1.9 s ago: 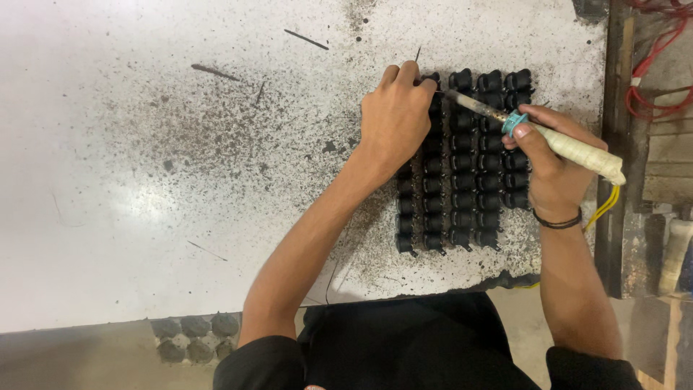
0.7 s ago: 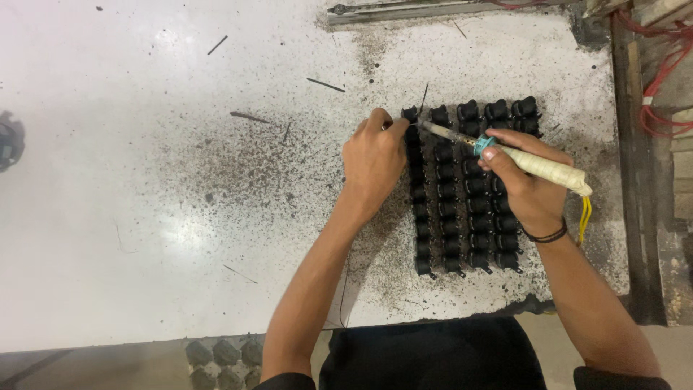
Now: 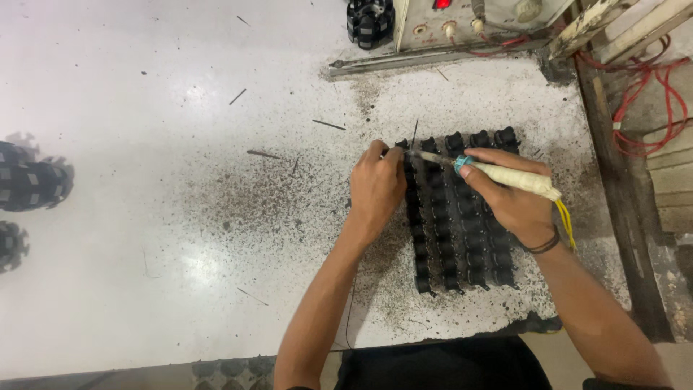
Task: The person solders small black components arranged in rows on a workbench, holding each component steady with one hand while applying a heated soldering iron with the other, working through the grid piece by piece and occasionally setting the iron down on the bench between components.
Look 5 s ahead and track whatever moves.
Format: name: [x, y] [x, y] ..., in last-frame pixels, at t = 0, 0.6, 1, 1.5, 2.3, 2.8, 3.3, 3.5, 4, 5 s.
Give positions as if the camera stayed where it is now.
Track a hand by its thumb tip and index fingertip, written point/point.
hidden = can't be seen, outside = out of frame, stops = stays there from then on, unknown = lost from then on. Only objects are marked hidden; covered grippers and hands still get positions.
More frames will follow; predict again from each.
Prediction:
soldering iron with teal collar and yellow cord: [487, 171] [494, 193] [487, 186] [504, 214] [515, 221] [505, 237] [520, 238] [516, 263] [513, 259] [525, 286]
thin solder wire: [406, 152] [413, 167] [412, 163] [414, 182] [401, 189] [424, 201] [397, 195] [416, 217] [422, 218] [423, 233]
left hand: [396, 159]/[399, 152] [401, 176]/[406, 166] [406, 168]/[408, 163] [403, 184]/[406, 178] [398, 199]/[399, 190] [411, 213]/[418, 201] [393, 207]/[395, 198] [403, 223]/[411, 216] [412, 225]/[416, 218] [410, 244]/[416, 233]
right hand: [468, 172]/[471, 155] [475, 189]/[475, 170] [469, 185]/[473, 169] [487, 210]/[488, 192] [496, 216]/[498, 197] [485, 231]/[488, 212] [498, 230]/[502, 214] [500, 256]/[503, 237] [496, 253]/[500, 234] [508, 279]/[512, 258]

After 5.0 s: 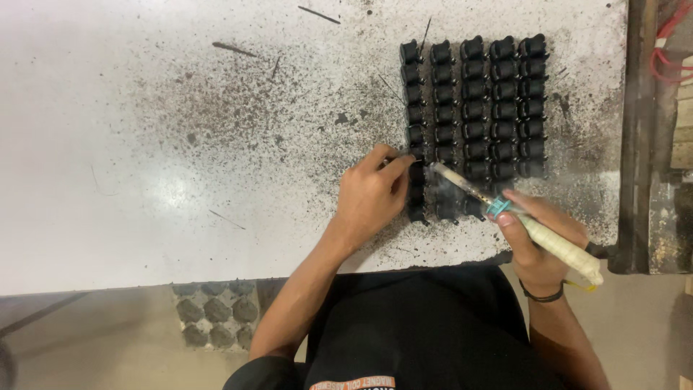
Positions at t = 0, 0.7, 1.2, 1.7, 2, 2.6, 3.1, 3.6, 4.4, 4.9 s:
soldering iron with teal collar and yellow cord: [519, 220] [497, 219] [515, 243] [493, 243] [527, 246] [503, 266] [522, 269] [511, 288] [522, 291] outside
thin solder wire: [418, 160] [426, 161] [423, 185] [427, 181] [398, 177] [425, 204] [404, 202] [422, 225] [411, 232] [462, 285]
left hand: [402, 172]/[411, 160] [417, 174]/[421, 162] [409, 195]/[415, 183] [418, 195]/[423, 184] [390, 196]/[393, 181] [414, 217]/[418, 205] [396, 212]/[396, 202] [410, 236]/[415, 227] [393, 242]/[406, 228] [450, 286]/[460, 280]
right hand: [503, 212]/[509, 191] [477, 209]/[488, 188] [500, 237]/[508, 219] [475, 236]/[487, 216] [512, 235]/[520, 212] [486, 258]/[497, 238] [509, 260]/[516, 237] [498, 282]/[505, 259] [510, 286]/[515, 268] outside

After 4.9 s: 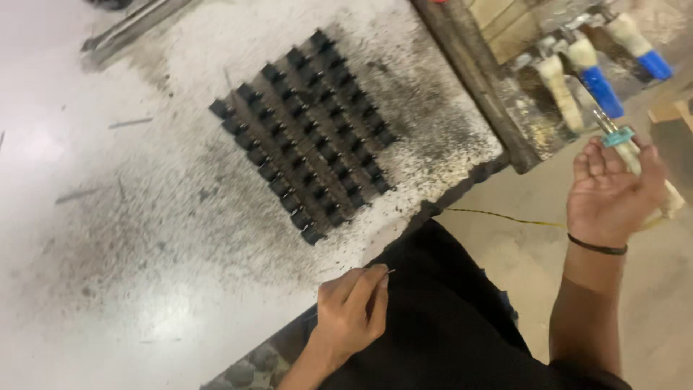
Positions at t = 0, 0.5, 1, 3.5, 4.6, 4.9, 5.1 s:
soldering iron with teal collar and yellow cord: [628, 152] [562, 95] [554, 90] hidden hidden hidden hidden
soldering iron with cream handle and green cord: [554, 80] [554, 80] [554, 80] hidden [416, 215] [406, 249] [402, 249]
thin solder wire: [390, 271] [383, 265] [386, 265] [438, 242] [306, 244] [321, 239] [325, 241]
left hand: [382, 277]/[383, 268] [376, 273]/[376, 265] [378, 275]/[380, 263] [428, 250]/[433, 240] [302, 262]/[299, 245] [318, 256]/[313, 239] [322, 256]/[317, 242]
right hand: [658, 151]/[631, 134] [582, 104]/[544, 95] [515, 229]/[506, 221] [533, 208]/[549, 193] [440, 214]/[418, 208] [418, 253]/[406, 232] [414, 253]/[402, 231]

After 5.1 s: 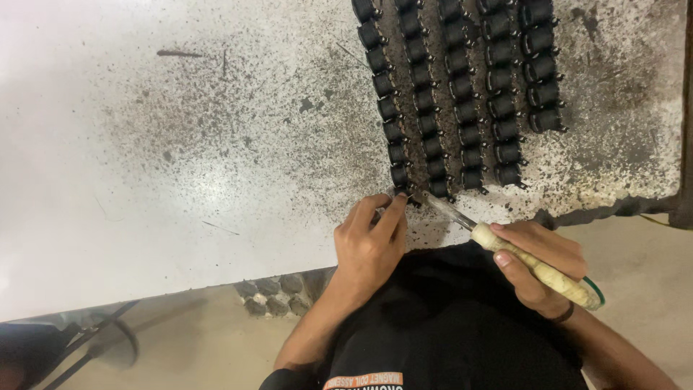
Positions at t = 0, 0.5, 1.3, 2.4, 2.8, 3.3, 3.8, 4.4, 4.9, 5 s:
soldering iron with cream handle and green cord: [502, 247] [509, 238] [509, 252] [541, 228] [504, 231] [505, 224] [504, 233] [505, 229] [559, 212] [532, 204]
thin solder wire: [410, 198] [410, 201] [413, 200] [395, 233] [410, 178] [409, 180] [409, 180] [408, 178] [405, 199] [380, 235]
left hand: [400, 211]/[403, 196] [400, 219]/[406, 198] [404, 218]/[408, 197] [375, 224]/[383, 211] [390, 198]/[400, 177] [394, 198]/[404, 181] [400, 201]/[405, 180] [397, 192]/[403, 179] [378, 219]/[391, 196] [359, 221]/[372, 204]
right hand: [499, 250]/[497, 222] [504, 242]/[497, 217] [512, 251]/[507, 223] [545, 237]/[534, 209] [506, 235]/[502, 210] [511, 229]/[502, 209] [512, 234]/[507, 213] [512, 232]/[506, 209] [561, 216]/[551, 195] [550, 210]/[540, 191]

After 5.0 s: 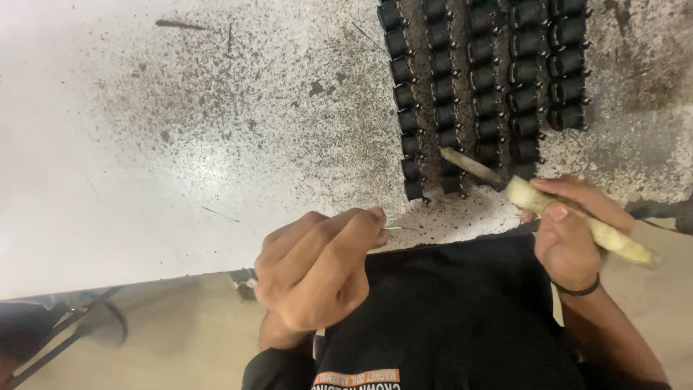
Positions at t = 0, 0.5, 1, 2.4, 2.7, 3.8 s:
soldering iron with cream handle and green cord: [540, 202] [514, 203] [512, 200] [566, 181] [523, 168] [533, 158]
thin solder wire: [392, 229] [421, 147] [420, 144] [417, 159] [420, 110] [421, 113]
left hand: [369, 213]/[386, 196] [403, 160]/[412, 146] [399, 158]/[414, 141] [391, 176]/[403, 157] [385, 141]/[408, 103] [406, 133]/[415, 115]
right hand: [559, 208]/[549, 188] [521, 206]/[514, 187] [520, 205]/[514, 187] [572, 183]/[557, 167] [539, 177]/[530, 153] [544, 166]/[529, 147]

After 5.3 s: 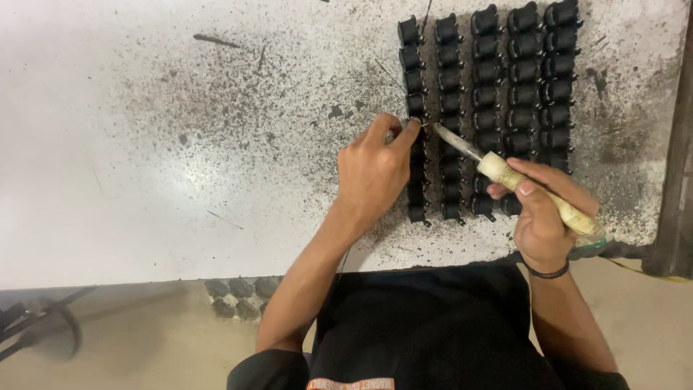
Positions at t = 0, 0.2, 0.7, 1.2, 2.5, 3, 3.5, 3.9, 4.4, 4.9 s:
soldering iron with cream handle and green cord: [511, 178] [510, 174] [522, 168] [511, 171] [510, 149] [513, 147] [521, 148] [516, 151] [553, 135] [513, 128]
thin solder wire: [424, 125] [426, 125] [425, 122] [424, 122] [428, 99] [426, 98] [428, 101] [428, 103] [442, 113] [423, 81]
left hand: [399, 141]/[416, 118] [406, 133]/[420, 121] [413, 138]/[418, 126] [409, 136]/[418, 122] [413, 116]/[417, 105] [411, 109]/[421, 100] [414, 119]/[421, 106] [410, 121]/[421, 104] [408, 116]/[423, 106] [402, 98]/[415, 79]
right hand: [528, 183]/[515, 170] [528, 176]/[515, 161] [536, 174]/[520, 160] [532, 174]/[519, 159] [528, 153]/[515, 139] [533, 148]/[515, 136] [537, 151]/[523, 138] [540, 153]/[529, 138] [571, 137]/[553, 126] [528, 131]/[518, 115]

